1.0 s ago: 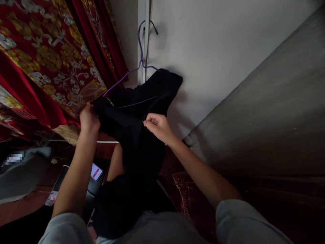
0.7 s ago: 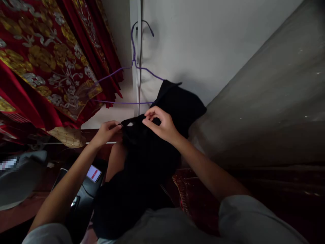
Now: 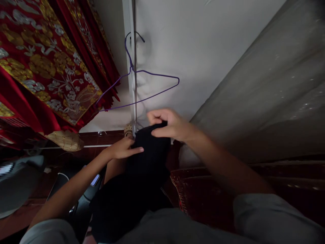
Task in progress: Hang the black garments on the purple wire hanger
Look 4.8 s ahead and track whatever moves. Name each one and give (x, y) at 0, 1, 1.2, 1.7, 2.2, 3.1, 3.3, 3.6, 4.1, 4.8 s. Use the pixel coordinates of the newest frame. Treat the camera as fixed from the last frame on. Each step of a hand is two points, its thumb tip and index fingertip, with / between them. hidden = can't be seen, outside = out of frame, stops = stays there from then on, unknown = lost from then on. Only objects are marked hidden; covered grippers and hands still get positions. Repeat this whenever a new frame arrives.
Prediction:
black garment: (150, 156) (141, 138) (137, 137) (147, 123) (144, 120) (121, 171) (125, 171) (136, 124) (139, 139) (143, 132)
purple wire hanger: (135, 85) (147, 83) (146, 83) (133, 74) (130, 74) (109, 117) (118, 125) (152, 67) (139, 74) (142, 71)
left hand: (143, 148)/(139, 149) (110, 119)/(109, 123) (118, 92)/(118, 87) (112, 82)/(112, 89) (107, 87)/(103, 89) (133, 100)/(138, 95) (140, 117)/(143, 101) (69, 95)/(79, 89) (135, 130)/(139, 116) (143, 144)/(131, 130)
right hand: (151, 131)/(162, 123) (157, 103)/(163, 106) (155, 107)/(153, 107) (187, 69)/(171, 89) (194, 81)/(172, 91) (130, 126)/(129, 99) (130, 119)/(126, 109) (162, 101)/(176, 72) (162, 106)/(169, 75) (144, 146)/(143, 143)

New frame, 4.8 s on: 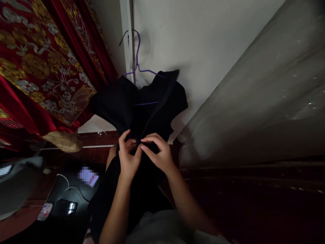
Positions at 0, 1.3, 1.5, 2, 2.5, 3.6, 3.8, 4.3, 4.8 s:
black garment: (141, 132) (142, 139) (144, 139) (141, 141) (133, 136) (141, 141) (130, 140) (130, 136) (140, 130)
purple wire hanger: (139, 81) (139, 81) (139, 81) (139, 81) (139, 81) (139, 81) (139, 81) (139, 81) (157, 74)
left hand: (141, 145)/(129, 131) (147, 82)/(140, 84) (143, 79)/(137, 86) (136, 75)/(132, 82) (84, 106)/(86, 111) (121, 145)/(115, 148) (104, 153)/(95, 150) (97, 134)/(95, 141) (111, 120)/(107, 127)
right hand: (142, 146)/(141, 144) (145, 77)/(141, 82) (142, 85)/(138, 87) (139, 97)/(137, 99) (139, 118)/(139, 121) (147, 85)/(144, 92) (142, 89)/(138, 87) (140, 96)/(144, 101) (170, 99)/(178, 106)

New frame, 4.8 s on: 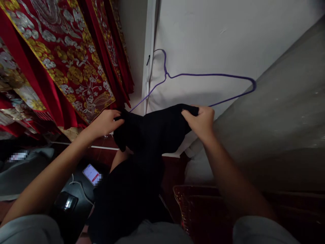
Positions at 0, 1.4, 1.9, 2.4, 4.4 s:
black garment: (150, 136) (153, 131) (156, 126) (162, 124) (158, 141)
purple wire hanger: (173, 88) (154, 88) (153, 85) (175, 64) (151, 87)
left hand: (125, 123)/(121, 128) (121, 98)/(129, 93) (121, 99)/(122, 100) (140, 86)/(144, 78) (149, 145)/(150, 146)

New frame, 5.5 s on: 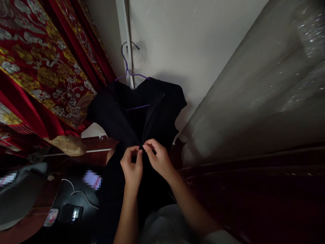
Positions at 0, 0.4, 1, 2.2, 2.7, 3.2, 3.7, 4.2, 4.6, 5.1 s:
black garment: (141, 136) (140, 129) (139, 141) (143, 140) (139, 164) (146, 145) (137, 137) (138, 134) (139, 118) (146, 117)
purple wire hanger: (131, 84) (131, 84) (131, 84) (131, 84) (131, 84) (131, 84) (131, 84) (139, 86) (130, 80) (132, 79)
left hand: (140, 150)/(139, 147) (147, 149)/(147, 150) (138, 91)/(139, 93) (107, 123)/(107, 127) (141, 122)/(143, 126) (133, 151)/(129, 154) (101, 137)/(102, 140) (102, 110)/(104, 115) (103, 97)/(109, 92) (108, 93)/(113, 92)
right hand: (145, 144)/(144, 147) (141, 93)/(142, 97) (142, 89)/(141, 97) (148, 132)/(148, 135) (142, 146)/(143, 134) (152, 93)/(147, 90) (148, 102)/(155, 107) (149, 103)/(158, 107) (172, 85)/(173, 76) unknown

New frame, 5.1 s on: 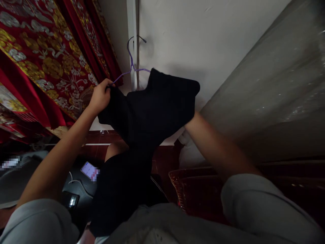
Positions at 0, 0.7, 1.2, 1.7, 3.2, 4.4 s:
black garment: (147, 115) (145, 111) (143, 109) (135, 115) (143, 128) (148, 125)
purple wire hanger: (135, 76) (130, 71) (125, 66) (111, 72) (142, 75) (142, 76)
left hand: (111, 88)/(116, 88) (117, 79)/(117, 84) (116, 69)/(115, 74) (106, 82)/(109, 82) (136, 134)/(134, 135) (131, 88)/(138, 85)

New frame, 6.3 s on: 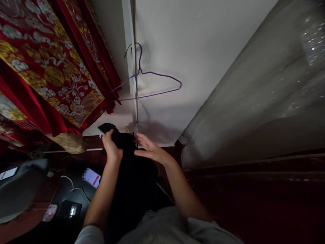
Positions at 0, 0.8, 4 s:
black garment: (131, 166) (142, 146) (143, 130)
purple wire hanger: (141, 84) (141, 84) (111, 93)
left hand: (110, 126)/(113, 129) (128, 144)/(128, 143) (111, 82)/(124, 88)
right hand: (134, 153)/(132, 133) (150, 102)/(153, 106) (161, 152)/(151, 137)

